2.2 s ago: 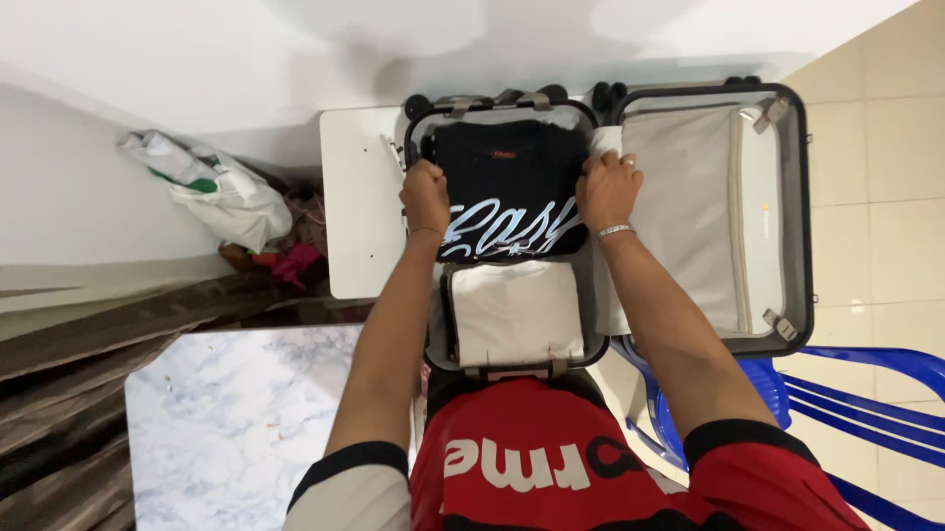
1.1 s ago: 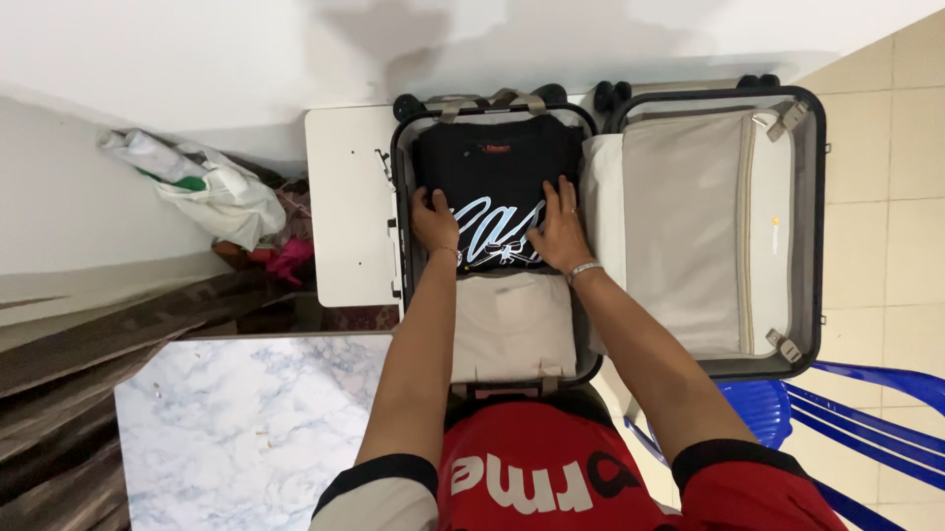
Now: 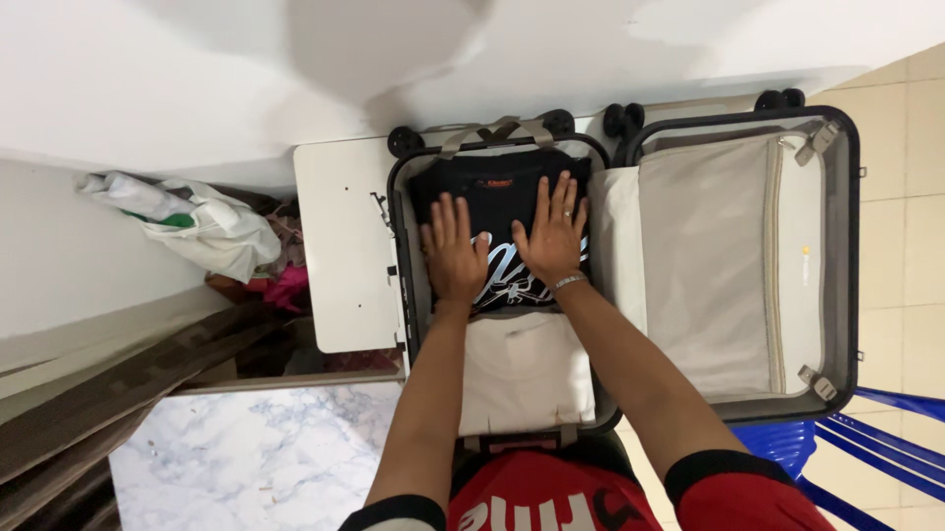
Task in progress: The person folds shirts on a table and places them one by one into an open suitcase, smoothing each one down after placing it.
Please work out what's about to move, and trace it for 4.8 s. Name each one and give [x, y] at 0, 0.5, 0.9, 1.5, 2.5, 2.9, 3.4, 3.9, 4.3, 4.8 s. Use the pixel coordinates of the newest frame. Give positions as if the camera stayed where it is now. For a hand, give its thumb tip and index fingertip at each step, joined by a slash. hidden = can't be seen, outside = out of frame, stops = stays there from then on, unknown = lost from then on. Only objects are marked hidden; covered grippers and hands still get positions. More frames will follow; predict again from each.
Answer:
left hand: [482, 234]/[457, 200] [481, 227]/[442, 193] [486, 277]/[449, 243] [476, 324]/[440, 278] [501, 343]/[486, 316] [507, 338]/[491, 311] [481, 430]/[484, 400] [494, 418]/[490, 398] [488, 301]/[473, 262] [451, 225]/[408, 214]
right hand: [517, 222]/[548, 178] [534, 220]/[553, 176] [511, 280]/[548, 242] [530, 334]/[556, 295] [522, 349]/[541, 309] [524, 343]/[545, 304] [583, 402]/[575, 373] [585, 400]/[569, 367] [529, 305]/[542, 261] [518, 304]/[537, 254]

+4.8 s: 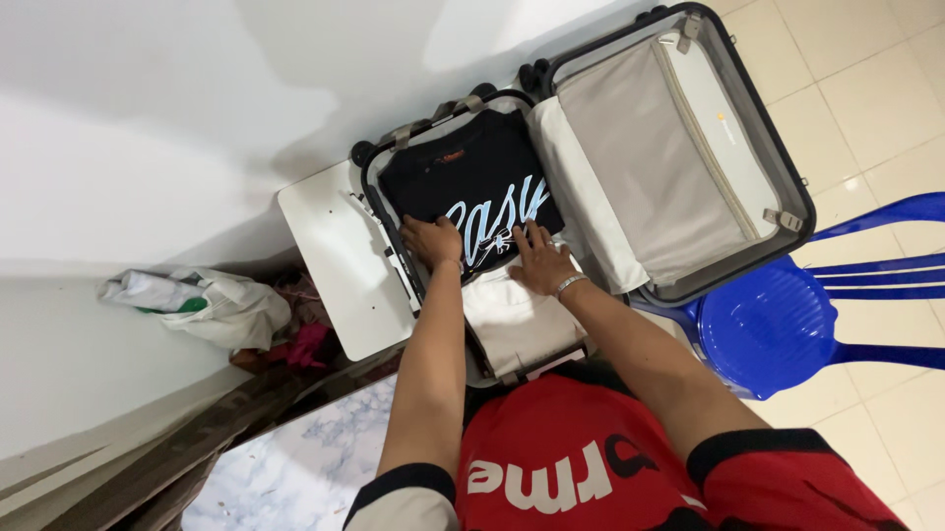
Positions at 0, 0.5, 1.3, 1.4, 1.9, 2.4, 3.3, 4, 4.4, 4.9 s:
left hand: [440, 217]/[402, 215] [412, 215]/[411, 223] [453, 223]/[411, 206] [455, 222]/[413, 205] [467, 286]/[439, 264] [470, 400]/[454, 383] outside outside outside outside
right hand: [508, 272]/[517, 227] [507, 276]/[515, 231] [506, 282]/[513, 240] [507, 283]/[514, 241] [503, 280]/[512, 241] [491, 411]/[487, 394] [416, 522]/[411, 509] outside outside outside

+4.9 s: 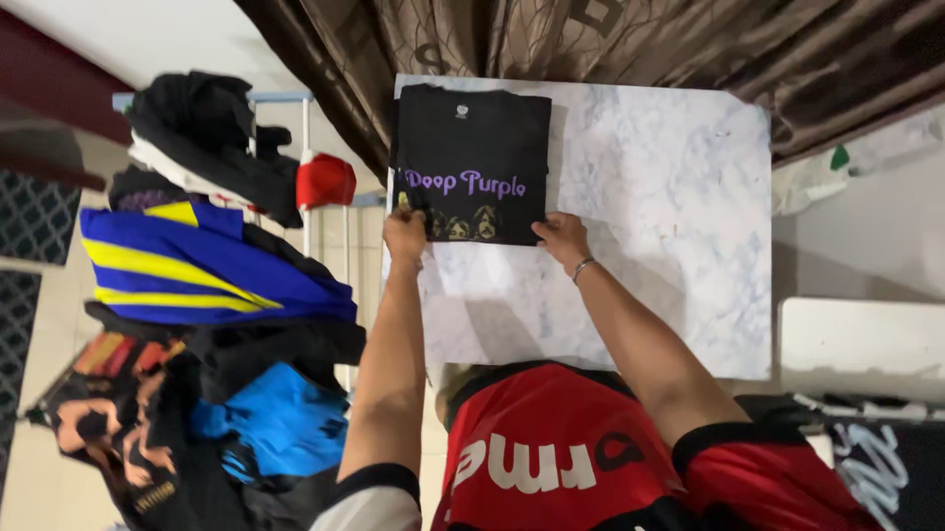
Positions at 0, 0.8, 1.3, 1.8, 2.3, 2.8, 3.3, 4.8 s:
black Deep Purple T-shirt: [471, 165] [483, 206] [488, 219] [484, 224] [506, 219] [611, 266] [616, 315] [646, 339]
left hand: [421, 211]/[414, 206] [436, 217]/[410, 205] [439, 213]/[428, 216] [434, 211]/[424, 215] [450, 213]/[450, 214] [574, 243]/[570, 237] [586, 304]/[575, 294] [656, 305]/[647, 299]
right hand: [533, 224]/[536, 223] [551, 209]/[561, 188] [559, 199]/[561, 202] [553, 203]/[558, 197] [580, 191]/[583, 187] [705, 274]/[709, 273] [701, 359]/[704, 363] [738, 411]/[741, 404]

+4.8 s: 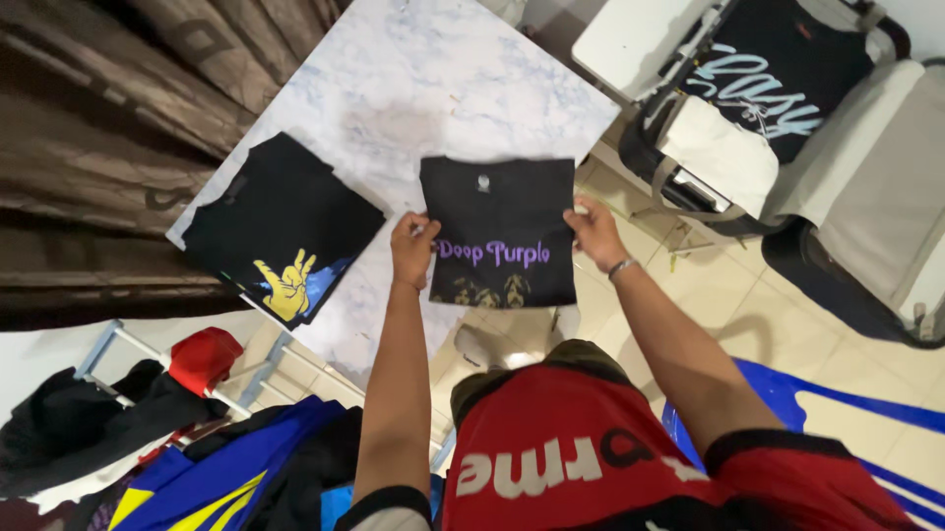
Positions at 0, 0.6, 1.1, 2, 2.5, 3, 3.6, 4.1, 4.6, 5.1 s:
black Deep Purple T-shirt: [501, 232] [628, 139] [728, 117] [709, 95] [717, 104] [724, 99] [715, 98] [705, 102] stops
left hand: [437, 223]/[428, 227] [615, 75]/[604, 77] [765, 15]/[754, 13] outside outside [759, 63]/[760, 12] [749, 73]/[750, 27] [793, 65]/[807, 23] [797, 61]/[803, 6] [798, 69]/[798, 19]
right hand: [565, 212]/[565, 204] [770, 118]/[765, 110] [924, 95]/[917, 92] [915, 69]/[929, 62] [902, 81]/[913, 80] [825, 123]/[845, 91] [820, 147]/[823, 132] [841, 78]/[889, 53] [844, 66]/[893, 50] [813, 87]/[861, 73]

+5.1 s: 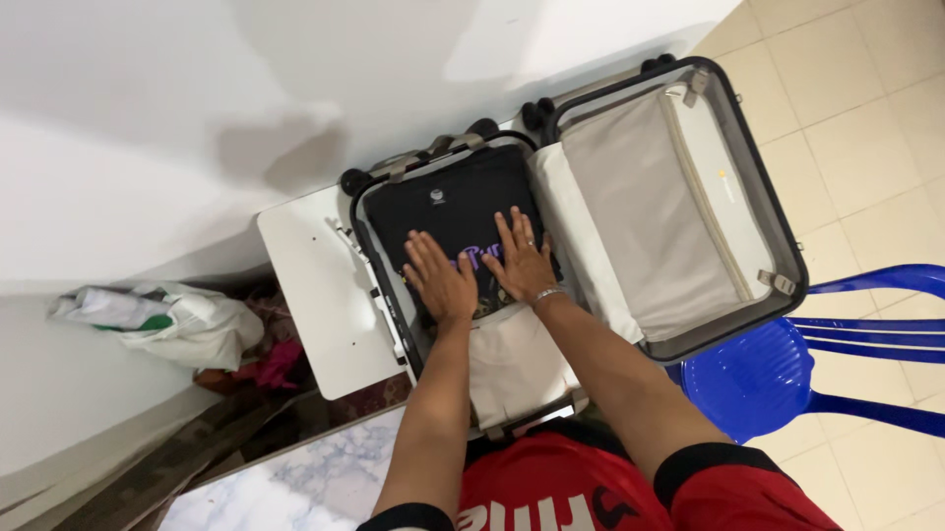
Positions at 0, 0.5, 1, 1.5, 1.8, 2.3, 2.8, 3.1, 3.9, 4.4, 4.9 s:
left hand: [463, 254]/[422, 234] [468, 270]/[431, 249] [481, 311]/[449, 291] [468, 406]/[455, 388] outside outside outside outside outside outside outside
right hand: [485, 256]/[502, 214] [502, 272]/[518, 230] [520, 282]/[539, 241] [523, 346]/[511, 304] [489, 441]/[464, 419] outside outside outside outside outside outside

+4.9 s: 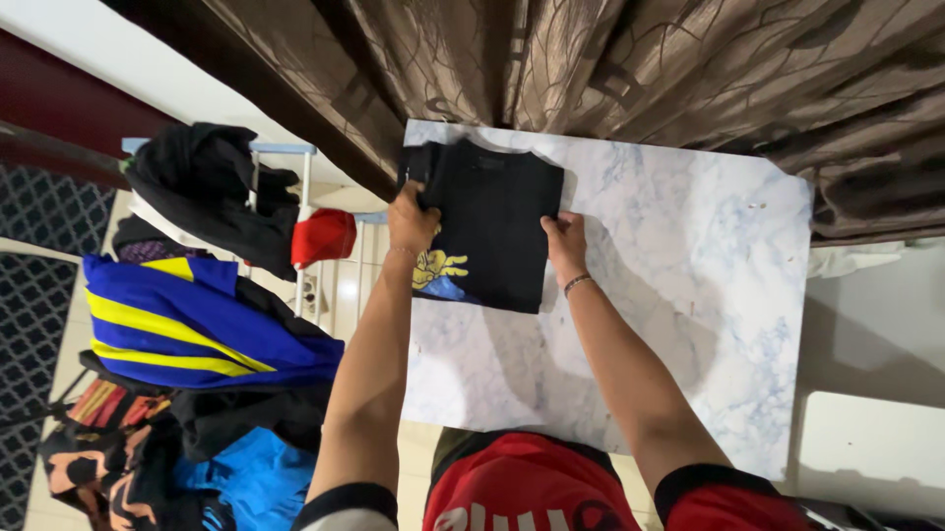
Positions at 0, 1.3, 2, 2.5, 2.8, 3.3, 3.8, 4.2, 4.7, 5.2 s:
black T-shirt with yellow hand graphic: [487, 226] [536, 365] [600, 391] [605, 337] [598, 354] [588, 357] [583, 361] [580, 366] [574, 395] [622, 461]
left hand: [435, 209]/[422, 188] [489, 403]/[486, 379] [540, 377]/[528, 386] [550, 357]/[540, 348] [556, 367]/[543, 368] [531, 361]/[523, 355] [533, 359]/[526, 351] [529, 373]/[523, 367] [519, 397]/[525, 377] [588, 449]/[605, 433]
right hand: [543, 218]/[554, 217] [611, 350]/[600, 334] [690, 399]/[700, 397] [682, 351]/[698, 346] [668, 358]/[684, 364] [670, 370]/[684, 366] [657, 367]/[670, 352] [649, 370]/[656, 359] [652, 452]/[652, 451] outside

